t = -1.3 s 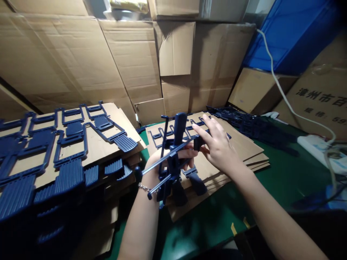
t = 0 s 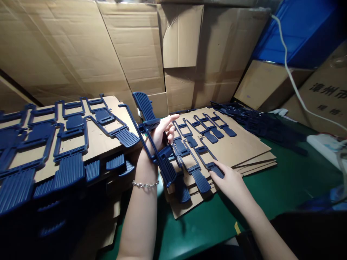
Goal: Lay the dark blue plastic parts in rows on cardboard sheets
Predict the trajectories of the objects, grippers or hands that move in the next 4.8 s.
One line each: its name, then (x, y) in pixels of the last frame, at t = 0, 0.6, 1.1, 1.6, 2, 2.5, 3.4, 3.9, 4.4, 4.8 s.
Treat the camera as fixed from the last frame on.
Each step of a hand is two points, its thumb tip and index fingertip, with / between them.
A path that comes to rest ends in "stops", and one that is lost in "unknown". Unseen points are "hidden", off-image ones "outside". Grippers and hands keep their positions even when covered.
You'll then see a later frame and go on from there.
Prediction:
dark blue plastic part: (151, 123) (161, 125) (167, 126) (184, 140) (201, 153) (215, 167) (232, 145) (225, 150) (226, 153) (221, 153)
dark blue plastic part: (155, 147) (161, 148) (164, 150) (173, 154) (184, 158) (193, 167) (158, 144) (172, 149) (182, 152) (182, 150)
left hand: (172, 115)/(179, 116) (178, 118)/(186, 118) (183, 121)/(189, 121) (203, 136)/(212, 138) (219, 156)/(228, 158) (216, 167)/(222, 173) (172, 117)/(181, 115) (194, 130)/(199, 137) (204, 146)/(193, 155) (200, 141)/(191, 150)
right hand: (213, 171)/(213, 161) (214, 172)/(212, 161) (213, 170)/(212, 162) (214, 156)/(211, 141) (219, 147)/(210, 136) (229, 145)/(220, 144) (245, 153)/(243, 162) (230, 161)/(236, 160) (231, 166)/(239, 154) (226, 164)/(230, 151)

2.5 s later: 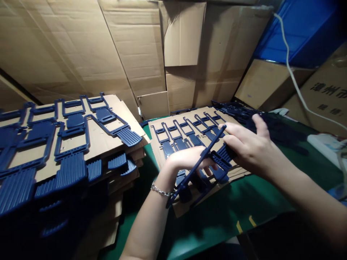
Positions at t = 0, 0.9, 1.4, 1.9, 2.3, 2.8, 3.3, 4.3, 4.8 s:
dark blue plastic part: (217, 166) (233, 145) (226, 149) (226, 153) (222, 153) (224, 159) stops
dark blue plastic part: (196, 166) (160, 143) (175, 148) (185, 151) (184, 150) (197, 157) (183, 146) (237, 148) (240, 155)
left hand: (219, 166)/(224, 172) (173, 116)/(182, 114) (196, 129)/(201, 136) (206, 145)/(195, 155) (202, 140)/(193, 149) (222, 154)/(216, 170) (192, 121)/(200, 134) (196, 133)/(190, 142) (195, 134)/(192, 141)
right hand: (231, 144)/(222, 143) (246, 152)/(243, 161) (231, 160)/(236, 159) (232, 165)/(239, 154) (227, 163)/(231, 150) (228, 148)/(222, 128) (196, 173)/(201, 145) (250, 157)/(249, 151) (271, 133)/(271, 133)

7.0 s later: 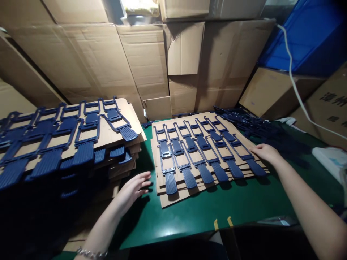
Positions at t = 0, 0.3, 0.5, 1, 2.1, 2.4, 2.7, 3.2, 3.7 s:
flat cardboard sheet: (202, 148) (202, 150) (202, 151) (207, 153) (208, 151) (209, 149) (210, 144) (208, 148) (207, 158)
left hand: (145, 179)/(148, 174) (152, 170)/(153, 166) (150, 170)/(155, 167) (160, 171)/(161, 173) (167, 169)/(168, 166) (168, 169)/(169, 165) (167, 163)/(168, 157) (163, 165)/(164, 160) (158, 178)/(160, 172)

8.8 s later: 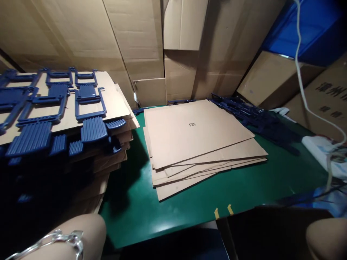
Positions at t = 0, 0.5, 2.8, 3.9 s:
cardboard sheet marked FSC: (194, 130) (190, 133) (192, 142) (192, 142)
bunch of dark blue plastic parts: hidden hidden (243, 104) (179, 134)

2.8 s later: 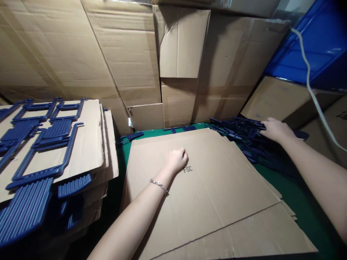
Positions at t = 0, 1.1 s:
bunch of dark blue plastic parts: (255, 130) (177, 177)
left hand: (185, 153)/(184, 156) (176, 164)/(181, 162)
right hand: (261, 129)/(261, 126) (175, 175)/(180, 171)

